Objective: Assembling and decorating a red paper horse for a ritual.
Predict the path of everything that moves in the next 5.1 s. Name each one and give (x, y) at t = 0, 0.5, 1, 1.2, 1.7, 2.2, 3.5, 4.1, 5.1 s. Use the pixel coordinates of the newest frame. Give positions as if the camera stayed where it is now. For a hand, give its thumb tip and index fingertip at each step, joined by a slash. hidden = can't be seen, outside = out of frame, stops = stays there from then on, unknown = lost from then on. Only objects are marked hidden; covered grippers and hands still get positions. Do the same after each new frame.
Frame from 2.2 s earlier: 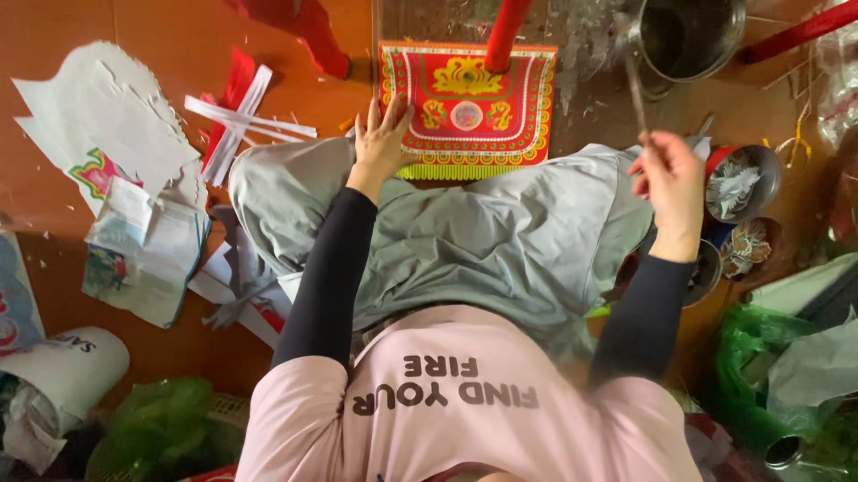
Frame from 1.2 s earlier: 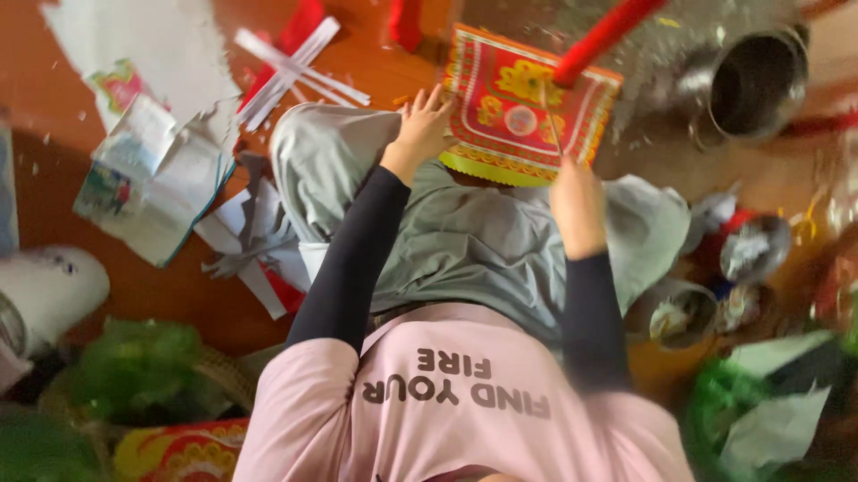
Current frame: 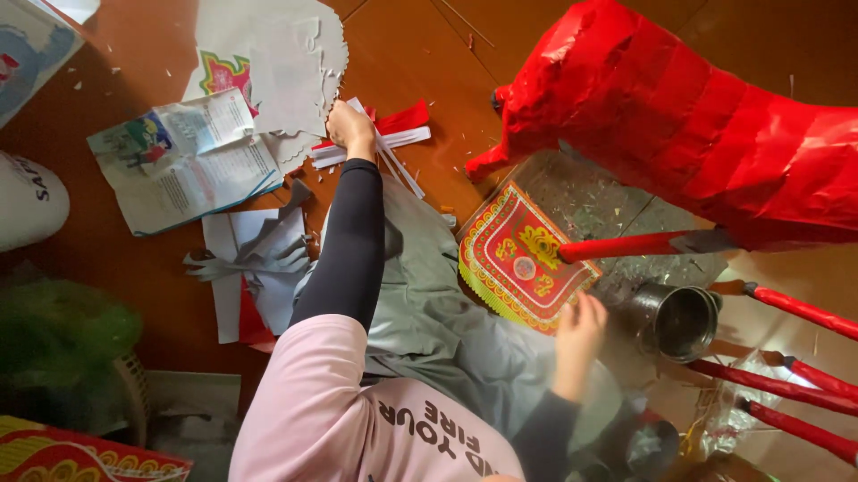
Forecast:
long white paper strip: (389, 154) (391, 152) (421, 138) (468, 156) (517, 214) (504, 196) hidden outside (824, 215)
bunch of white paper strips: (398, 170) (401, 170) (415, 156) (463, 162) (514, 218) (444, 154) (356, 146) stops
left hand: (348, 107)/(339, 106) (343, 98)/(337, 95) (417, 103)/(413, 93) (474, 149)/(476, 149) (524, 208)/(531, 202) (414, 104)/(411, 93) unknown
right hand: (568, 306)/(581, 291) (518, 302)/(524, 286) (505, 294)/(509, 280) (506, 269)/(507, 269) (545, 212)/(549, 213) (526, 263)/(524, 257) unknown

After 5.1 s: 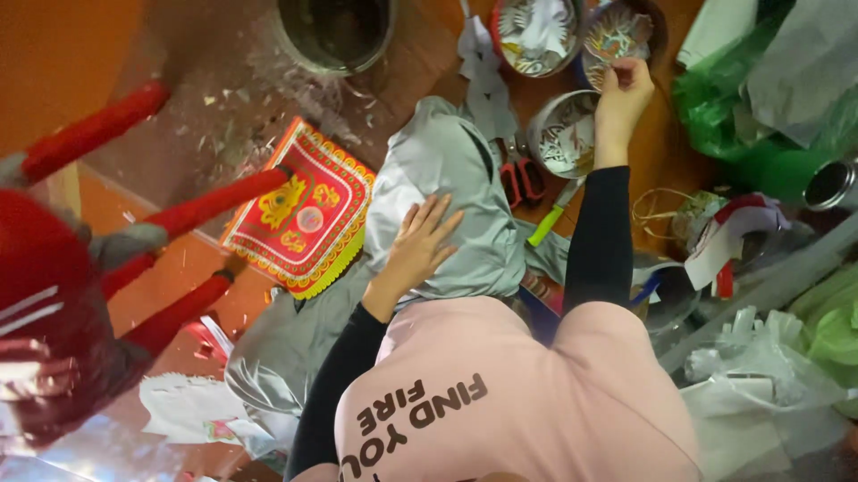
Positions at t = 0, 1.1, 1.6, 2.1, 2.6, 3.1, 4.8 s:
small white paper cutout: hidden (604, 12) (288, 17) (286, 80) (200, 233) (198, 287) hidden
left hand: (458, 250)/(463, 214) (460, 247)/(463, 209) (437, 249)/(434, 220) (347, 242)/(342, 226) (243, 257)/(225, 250) (206, 300)/(194, 302) unknown
right hand: (609, 63)/(612, 65) (612, 23)/(614, 15) (293, 8)/(299, 8) (296, 70)/(300, 69) (257, 263)/(228, 257) (214, 272)/(194, 282) unknown

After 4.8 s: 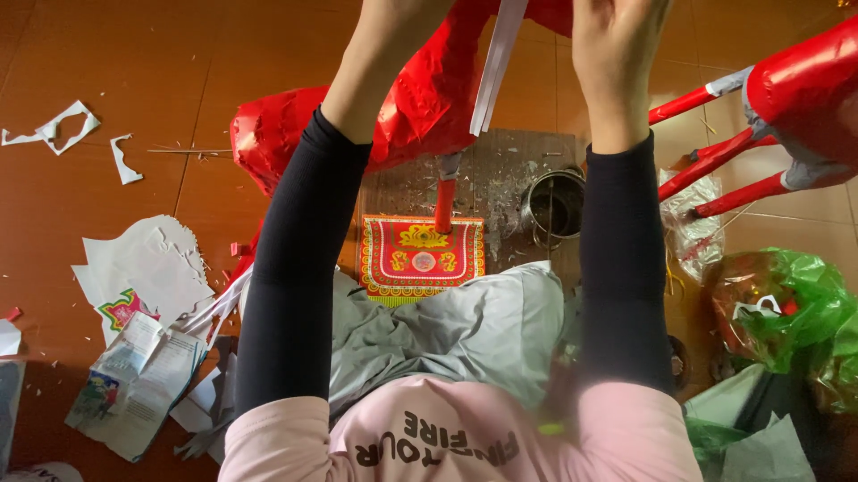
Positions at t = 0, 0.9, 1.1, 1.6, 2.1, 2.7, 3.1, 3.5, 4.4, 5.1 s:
red paper horse: (389, 107) (389, 107) (389, 107) (357, 137) (397, 115) (388, 128) stops
red paper strip: hidden hidden hidden hidden hidden hidden hidden hidden (233, 293) (111, 283)

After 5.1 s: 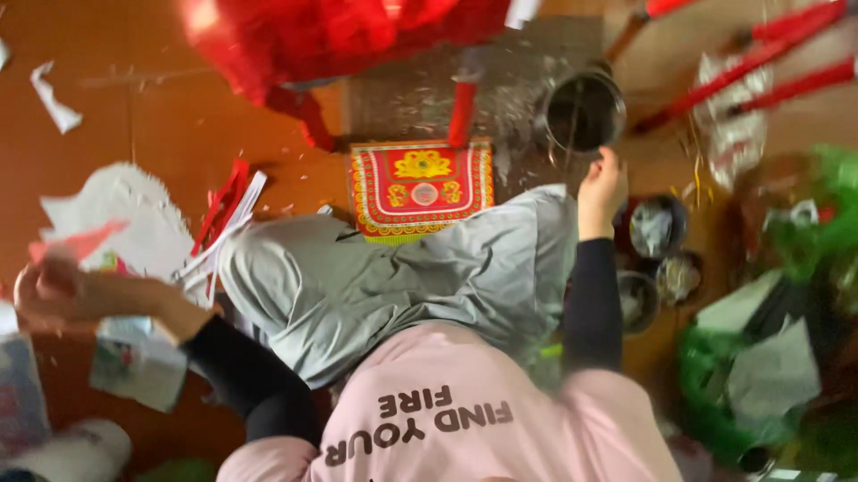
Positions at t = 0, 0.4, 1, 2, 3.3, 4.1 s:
red paper horse: (349, 33) (349, 33) (349, 33) (349, 33) (349, 33) outside
glue brush: (574, 126) (581, 114) (603, 139) (423, 194) (619, 142) (619, 142)
red paper strip: (78, 244) (187, 160) (292, 180) (330, 178) (304, 208) (321, 203)
left hand: (42, 263)/(42, 265) (166, 188)/(151, 175) (251, 171)/(246, 165) (319, 169)/(320, 154) (279, 207)/(271, 186) (299, 200)/(296, 180)
right hand: (599, 163)/(604, 145) (570, 161)/(587, 135) (595, 152)/(612, 133) (458, 237)/(445, 222) (404, 136)/(406, 135) (351, 131)/(351, 122)

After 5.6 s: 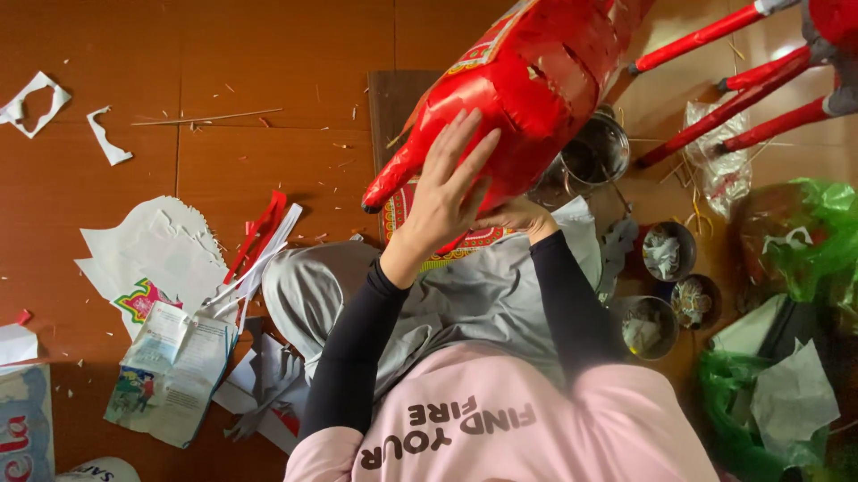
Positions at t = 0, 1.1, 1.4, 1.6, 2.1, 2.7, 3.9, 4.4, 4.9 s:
red paper horse: (523, 87) (486, 87) (436, 94) (397, 100) (395, 90) (395, 95) (331, 66) stops
grey paper cutout: (617, 248) (617, 248) (617, 248) (617, 248) (617, 248) (617, 248) (617, 248) (617, 248) (620, 212)
left hand: (484, 177)/(493, 133) (429, 224)/(417, 197) (380, 207)/(362, 191) (362, 205)/(350, 199) (349, 177)/(337, 167) (351, 175)/(322, 154) (364, 222)/(361, 215) (367, 231)/(362, 224) (368, 231)/(363, 224)
right hand: (476, 228)/(466, 213) (435, 210)/(428, 198) (468, 189)/(477, 189) (479, 155)/(495, 126) (465, 144)/(471, 130) (467, 138)/(478, 122) (621, 208)/(621, 211) (588, 233)/(608, 238) (604, 220)/(620, 226)

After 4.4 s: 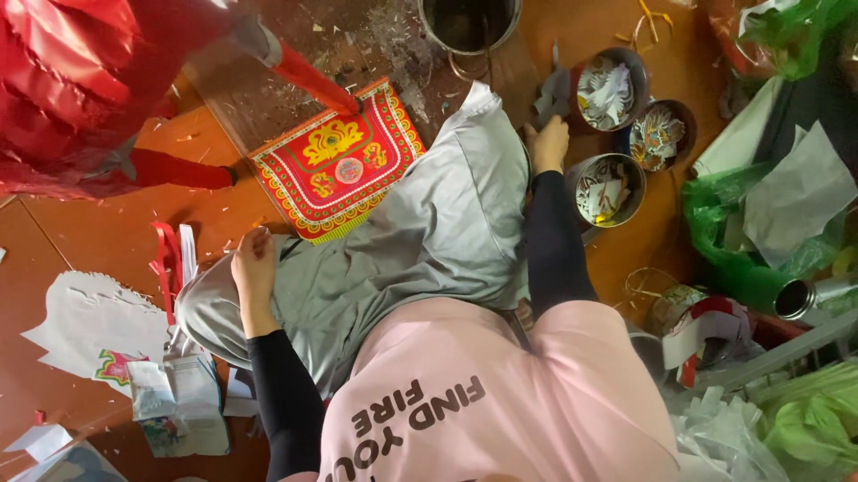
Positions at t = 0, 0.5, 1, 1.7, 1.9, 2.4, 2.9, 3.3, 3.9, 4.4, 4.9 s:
grey paper cutout: (552, 96) (555, 86) (553, 103) (279, 229) (269, 234) (252, 205) (198, 261) (165, 302) stops
red and gold patterned paper: (343, 162) (343, 162) (343, 162) (343, 162) (343, 162) (343, 162) (343, 162) (343, 162) (343, 162) (338, 149) (353, 141)
left hand: (270, 236)/(263, 228) (270, 236)/(263, 228) (271, 234)/(264, 226) (319, 197)/(315, 187) (297, 186)/(297, 178) (325, 180)/(321, 150) (331, 169)/(324, 150) (292, 194)/(275, 184) (292, 213)/(279, 210) (297, 204)/(291, 202) (309, 175)/(307, 167)
right hand: (526, 123)/(551, 120) (539, 103)/(559, 104) (547, 113)/(561, 116) (342, 221)/(331, 202) (343, 228)/(335, 199) (348, 195)/(350, 178) (344, 239)/(339, 233) (335, 256)/(349, 250) (330, 246)/(342, 237) (338, 210)/(341, 206) (311, 204)/(317, 193)

